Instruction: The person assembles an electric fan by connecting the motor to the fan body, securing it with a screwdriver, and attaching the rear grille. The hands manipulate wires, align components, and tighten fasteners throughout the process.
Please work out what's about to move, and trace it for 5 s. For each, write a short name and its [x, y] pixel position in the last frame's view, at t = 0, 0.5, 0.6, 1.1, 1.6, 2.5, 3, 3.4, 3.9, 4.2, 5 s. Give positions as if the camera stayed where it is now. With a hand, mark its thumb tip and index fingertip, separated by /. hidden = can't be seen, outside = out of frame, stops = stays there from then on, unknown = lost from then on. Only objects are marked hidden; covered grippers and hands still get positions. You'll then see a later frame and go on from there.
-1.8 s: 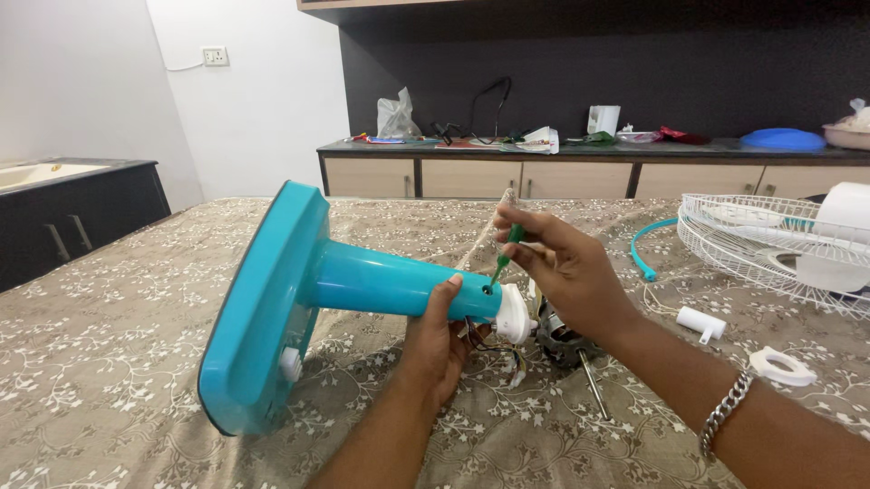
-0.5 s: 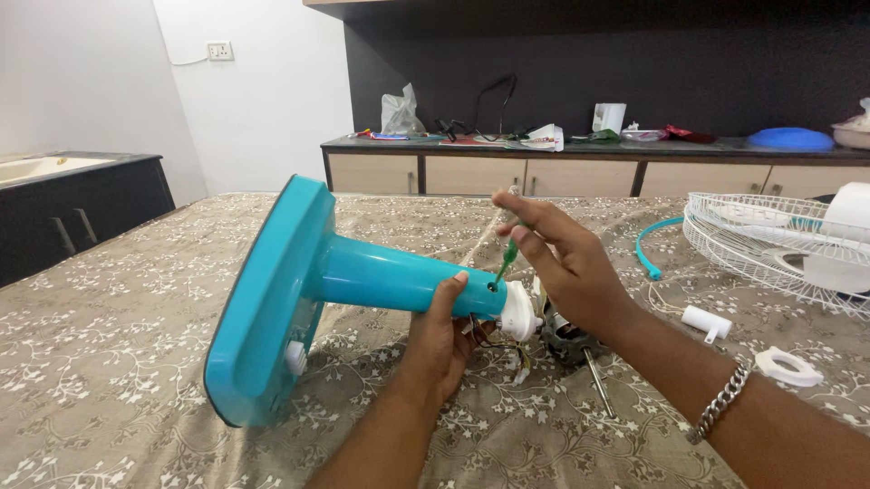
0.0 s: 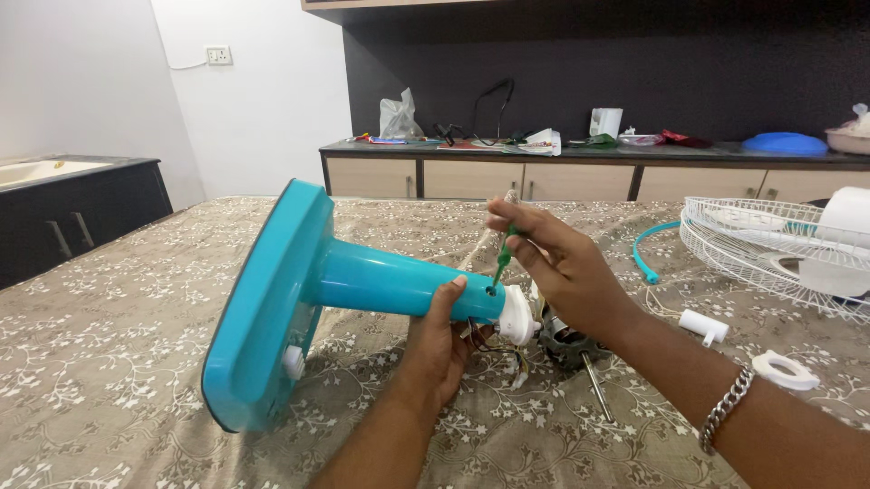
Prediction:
right hand: [512, 249]/[494, 207] [502, 260]/[494, 217] [507, 260]/[500, 213] [520, 253]/[507, 216] [510, 260]/[503, 225] [509, 255]/[497, 229] [519, 249]/[507, 215] [518, 246]/[507, 212] [508, 251]/[499, 227] [511, 251]/[502, 219] [512, 259]/[509, 231]

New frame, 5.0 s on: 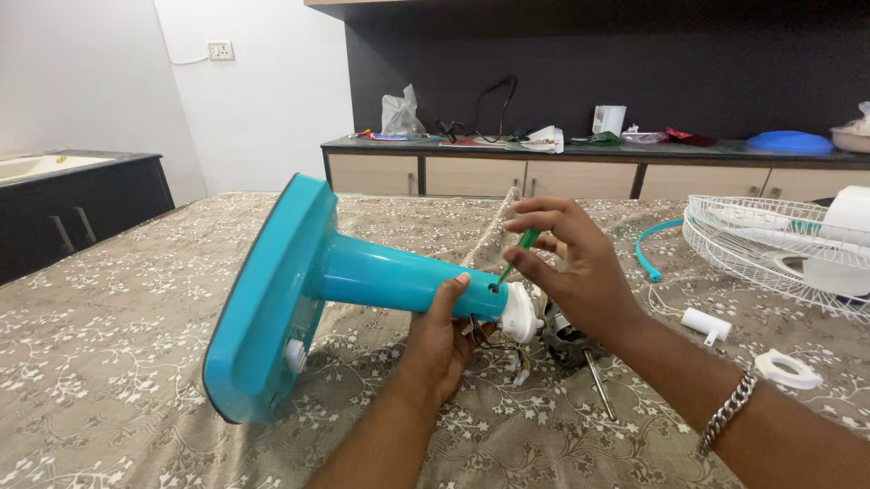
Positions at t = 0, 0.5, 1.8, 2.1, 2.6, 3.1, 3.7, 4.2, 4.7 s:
right hand: [514, 257]/[511, 229] [525, 249]/[518, 202] [512, 254]/[502, 216] [515, 259]/[506, 211] [503, 271]/[498, 223] [517, 256]/[504, 219] [529, 252]/[515, 217] [515, 256]/[505, 211] [522, 252]/[509, 203]

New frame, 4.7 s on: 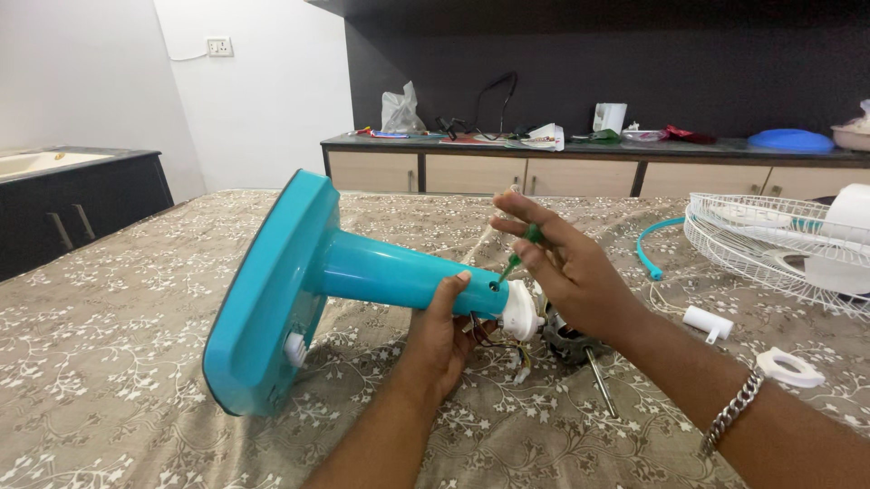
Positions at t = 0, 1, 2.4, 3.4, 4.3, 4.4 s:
right hand: [523, 248]/[510, 199] [518, 250]/[509, 206] [528, 254]/[517, 200] [509, 260]/[502, 210] [522, 242]/[510, 201] [515, 252]/[504, 210]

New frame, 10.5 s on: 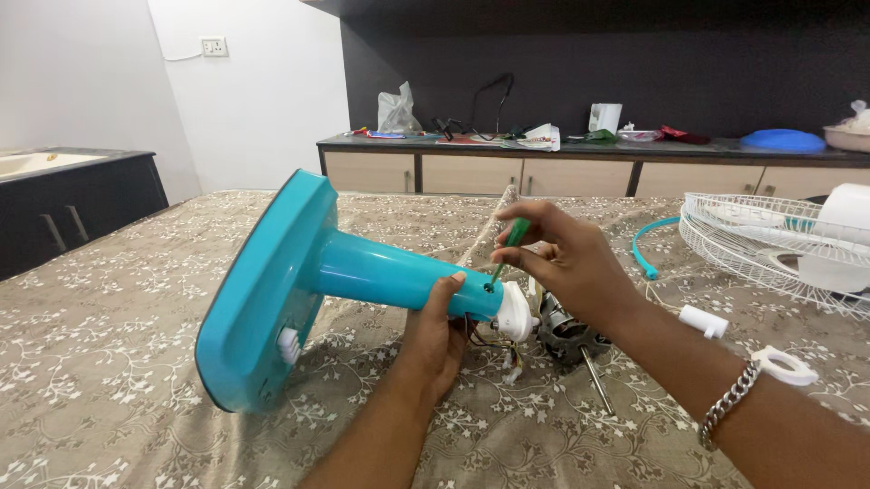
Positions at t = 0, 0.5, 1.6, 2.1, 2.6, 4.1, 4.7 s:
right hand: [501, 255]/[499, 214] [507, 250]/[498, 225] [517, 252]/[496, 209] [504, 251]/[505, 221] [504, 249]/[491, 206] [498, 249]/[488, 199] [513, 257]/[490, 209]

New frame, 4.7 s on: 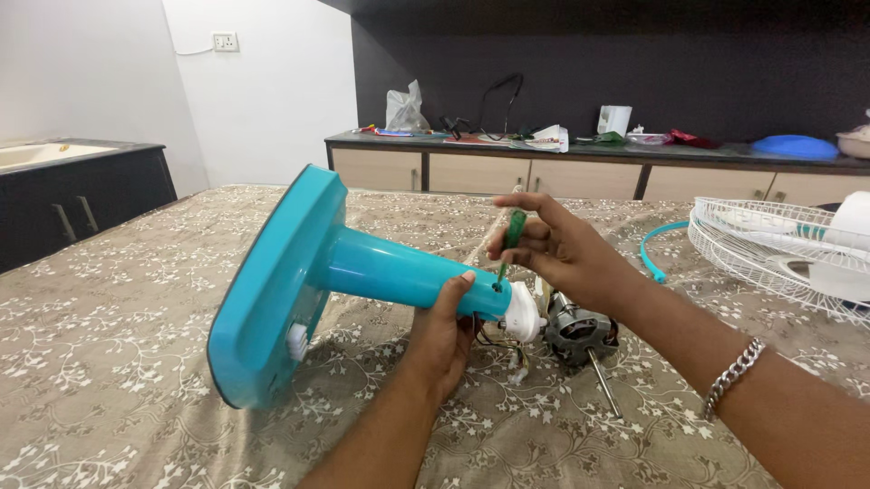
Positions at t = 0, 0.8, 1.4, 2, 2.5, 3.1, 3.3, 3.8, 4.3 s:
teal fan base and stand: [330, 265] [330, 263] [328, 262] [322, 257] [316, 258] [315, 262] [314, 271] [294, 272] [296, 260]
green screwdriver: [511, 243] [512, 241] [529, 240] [611, 301] [610, 317] [608, 311] hidden hidden hidden
metal fan motor with shaft: [579, 334] [579, 334] [579, 334] [579, 334] [580, 316] [567, 310] [562, 303] [553, 275] [546, 284]
left hand: [468, 275]/[461, 271] [468, 276]/[461, 271] [467, 277]/[456, 270] [471, 283]/[457, 270] [446, 262]/[433, 263] [440, 263]/[418, 263] [427, 266]/[422, 269] [418, 264]/[387, 274] [516, 286]/[489, 239]
right hand: [519, 258]/[496, 208] [508, 254]/[503, 237] [523, 244]/[525, 221] [618, 316]/[616, 311] [613, 333]/[607, 296] [573, 357]/[560, 348] [595, 338]/[565, 324] [561, 291]/[555, 279] [559, 290]/[553, 275]

